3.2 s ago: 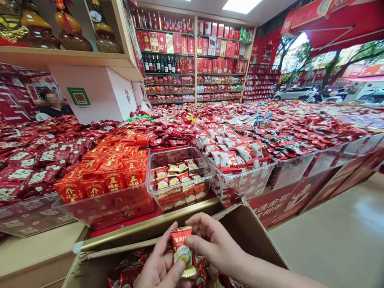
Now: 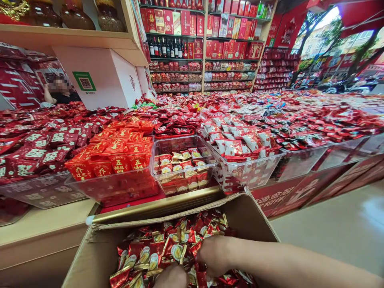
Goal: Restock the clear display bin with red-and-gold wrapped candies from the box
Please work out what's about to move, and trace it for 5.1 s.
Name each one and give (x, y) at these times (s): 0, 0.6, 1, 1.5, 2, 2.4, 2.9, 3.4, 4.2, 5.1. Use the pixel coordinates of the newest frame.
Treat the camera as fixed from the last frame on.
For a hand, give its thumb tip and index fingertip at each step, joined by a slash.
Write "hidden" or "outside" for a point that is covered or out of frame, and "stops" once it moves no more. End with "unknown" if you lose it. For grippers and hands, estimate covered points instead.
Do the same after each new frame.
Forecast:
red-and-gold wrapped candy: hidden (199, 241) (193, 239) (198, 252) hidden hidden hidden hidden hidden hidden
red-and-white candy packet with yellow fruit picture: hidden (179, 261) (184, 287) (188, 284) (192, 281) (194, 279) (192, 248) (192, 246) outside outside
left hand: outside (183, 238)/(184, 243) (203, 248)/(203, 249) (206, 261)/(208, 264) outside/(192, 280) (190, 285)/(196, 278) (196, 244)/(188, 218) (193, 242)/(188, 216) (169, 251)/(170, 243) (163, 281)/(171, 275)
right hand: (211, 281)/(207, 267) (194, 249)/(194, 237) (194, 220)/(194, 240) (196, 224)/(205, 242) (211, 261)/(214, 256) (204, 280)/(206, 267) (194, 232)/(197, 246) (193, 227)/(199, 243) (217, 251)/(218, 249) (207, 287)/(201, 273)

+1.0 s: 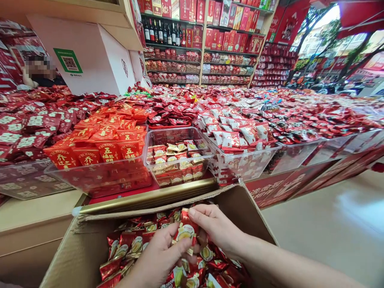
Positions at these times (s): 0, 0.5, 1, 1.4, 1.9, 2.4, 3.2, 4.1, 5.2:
red-and-gold wrapped candy: (187, 230) (192, 243) hidden hidden hidden hidden hidden hidden hidden
red-and-white candy packet with yellow fruit picture: (176, 277) (181, 273) (184, 269) (186, 267) (186, 238) (186, 237) outside stops
left hand: (197, 238)/(197, 239) (199, 251)/(202, 254) (182, 278)/(185, 268) (182, 273)/(188, 266) (190, 234)/(182, 209) (187, 233)/(183, 207) (162, 242)/(163, 234) (155, 270)/(164, 264) (170, 193)/(169, 188)
right hand: (189, 211)/(188, 230) (191, 215)/(199, 233) (204, 250)/(207, 245) (197, 269)/(198, 256) (188, 223)/(191, 237) (187, 219)/(193, 234) (210, 240)/(211, 238) (199, 274)/(194, 261) (174, 194)/(176, 197)

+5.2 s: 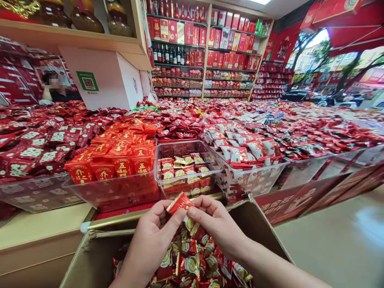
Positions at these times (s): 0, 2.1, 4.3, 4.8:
red-and-gold wrapped candy: (182, 209) (177, 221) hidden hidden
left hand: (185, 209)/(183, 203) (180, 214)/(175, 206) (159, 213)/(163, 213) (162, 211)/(163, 209)
right hand: (190, 211)/(190, 213) (181, 241)/(179, 218) unknown

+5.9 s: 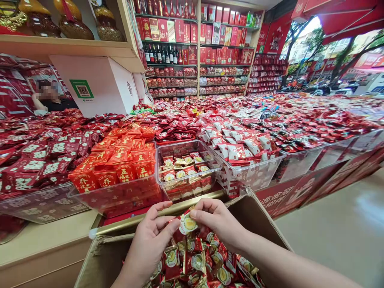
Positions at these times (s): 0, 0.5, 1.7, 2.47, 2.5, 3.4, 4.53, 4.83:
left hand: (182, 219)/(174, 202) (177, 216)/(168, 198) (169, 210)/(168, 205) (166, 211)/(166, 207) stops
right hand: (190, 211)/(195, 218) (187, 213)/(196, 221) (183, 153)/(181, 151) (174, 159)/(172, 158) (173, 159)/(171, 158) (168, 170)/(168, 163) unknown

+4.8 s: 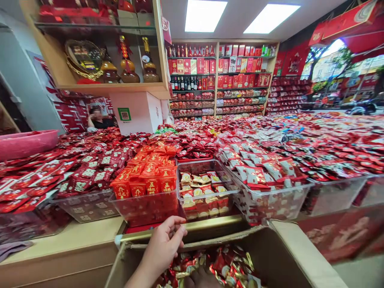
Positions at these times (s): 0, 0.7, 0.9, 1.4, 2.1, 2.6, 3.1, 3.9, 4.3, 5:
red-and-gold wrapped candy: hidden outside (227, 284) (215, 263) (228, 261) (231, 262) (223, 247) (190, 179) hidden hidden
left hand: (187, 225)/(186, 222) (197, 231)/(199, 228) (223, 282)/(214, 233) (219, 250)/(211, 229) (236, 264)/(236, 282) (239, 267)/outside (222, 244)/(233, 263) (190, 226)/(192, 225) (187, 225)/(190, 227) (186, 226)/(190, 226)
right hand: outside/(184, 277) (210, 280)/(213, 274) (219, 258)/(223, 265) (222, 246)/(223, 253) (222, 231)/(233, 248) (226, 227)/(240, 248) (226, 227)/(226, 240) (194, 183)/(196, 182) (191, 190)/(190, 189) (192, 194)/(188, 190)

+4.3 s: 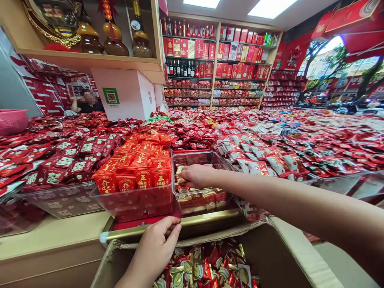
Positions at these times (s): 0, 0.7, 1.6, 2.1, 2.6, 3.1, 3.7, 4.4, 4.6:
left hand: (182, 225)/(186, 225) (182, 225)/(186, 223) (181, 226)/(184, 223) (184, 226)/(185, 223) (186, 225)/(186, 221) (223, 256)/(221, 237) (221, 249)/(223, 230) (220, 242)/(212, 224) (223, 247)/(211, 227)
right hand: (187, 184)/(186, 183) (188, 188)/(183, 184) (184, 185)/(187, 179) outside/(212, 282) outside (225, 231)/(225, 232) (225, 238)/(223, 241) (238, 223)/(225, 217) (229, 227)/(227, 232)

